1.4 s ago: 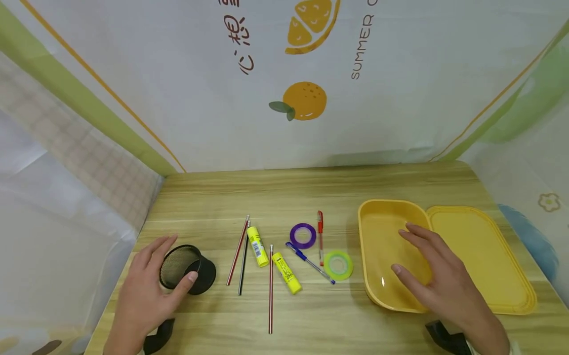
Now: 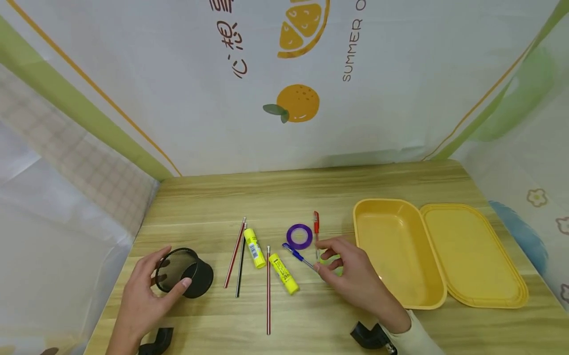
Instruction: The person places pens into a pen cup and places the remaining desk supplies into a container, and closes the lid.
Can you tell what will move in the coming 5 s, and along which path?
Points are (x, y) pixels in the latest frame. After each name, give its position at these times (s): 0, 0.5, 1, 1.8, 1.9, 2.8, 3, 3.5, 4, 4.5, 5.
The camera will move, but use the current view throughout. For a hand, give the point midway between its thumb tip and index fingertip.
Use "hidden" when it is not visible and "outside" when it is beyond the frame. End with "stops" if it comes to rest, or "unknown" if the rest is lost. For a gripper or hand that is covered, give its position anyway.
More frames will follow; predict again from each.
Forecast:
blue capped pen: (305, 261) (305, 261) (305, 261) (300, 256) (300, 257) (300, 257) (299, 255) (299, 252) (300, 251) (293, 252) (276, 244)
right hand: (310, 258) (300, 257) (300, 258) (292, 258) (291, 259) (292, 258) (291, 257) (292, 252) (291, 248) (284, 242) (270, 233)

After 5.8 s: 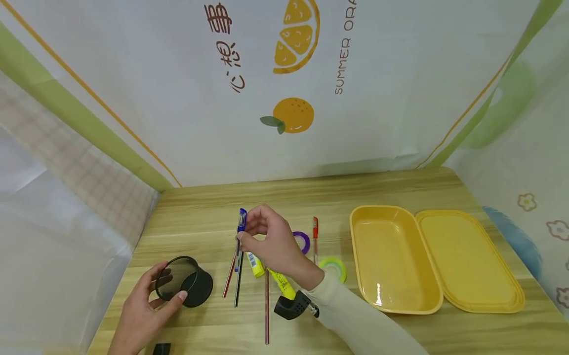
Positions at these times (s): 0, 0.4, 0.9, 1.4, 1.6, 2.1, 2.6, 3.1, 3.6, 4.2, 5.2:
blue capped pen: (240, 240) (212, 241) (200, 242) (199, 250) (197, 258) (192, 264) (192, 268) (177, 272) stops
right hand: (235, 231) (207, 234) (196, 235) (194, 239) (190, 248) (185, 264) (184, 268) (186, 269) (196, 263) (216, 256) (287, 229)

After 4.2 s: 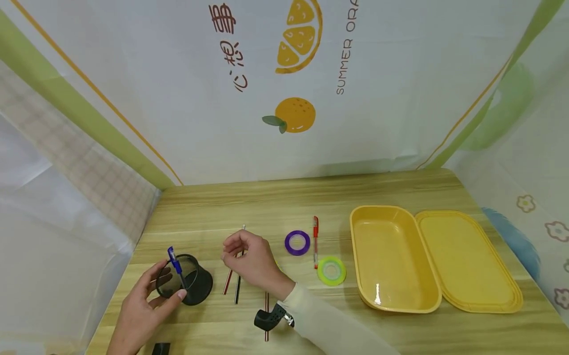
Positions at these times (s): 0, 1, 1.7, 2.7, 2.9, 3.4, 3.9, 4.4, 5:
red capped pen: (316, 242) (316, 242) (316, 242) (314, 241) (314, 241) (314, 240) (315, 238) (304, 236) (288, 234)
right hand: (218, 253) (288, 228) (306, 229) (309, 234) (307, 234) (309, 234) (311, 228) (301, 225) (285, 226)

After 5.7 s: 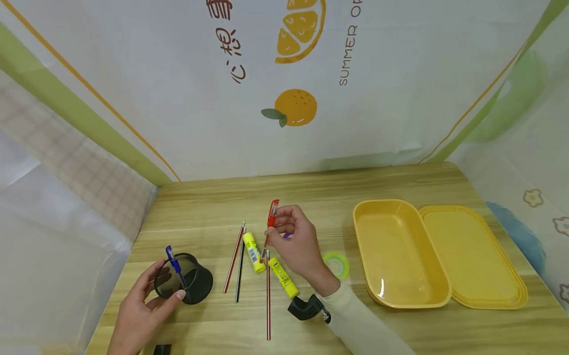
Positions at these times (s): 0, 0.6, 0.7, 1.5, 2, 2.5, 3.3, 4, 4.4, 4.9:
red capped pen: (269, 229) (240, 239) (234, 239) (204, 247) (200, 256) (204, 264) (218, 297) stops
right hand: (266, 224) (237, 232) (232, 233) (201, 241) (196, 251) (200, 252) (212, 248) (216, 256) (216, 268) (209, 277)

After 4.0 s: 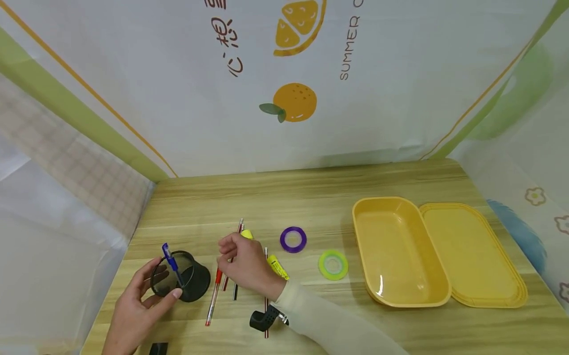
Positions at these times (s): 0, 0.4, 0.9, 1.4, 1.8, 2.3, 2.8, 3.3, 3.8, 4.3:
red capped pen: (214, 295) (214, 294) (216, 293) (219, 305) (220, 307) (221, 281) (221, 272) (217, 264) (213, 254) (201, 245)
right hand: (213, 254) (213, 266) (206, 275) (205, 285) (206, 283) (211, 272) (210, 260) (209, 253) (204, 243) (199, 236)

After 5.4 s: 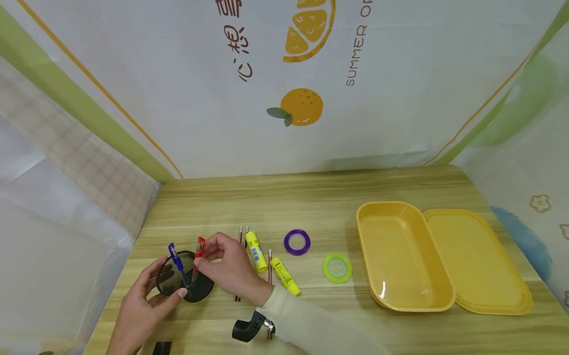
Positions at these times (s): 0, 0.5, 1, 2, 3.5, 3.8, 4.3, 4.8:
red striped pencil: (270, 276) (270, 276) (270, 276) (270, 276) (271, 296) stops
right hand: (192, 258) (194, 259) (196, 258) (240, 252) (255, 292) (254, 287) (256, 278) (259, 280)

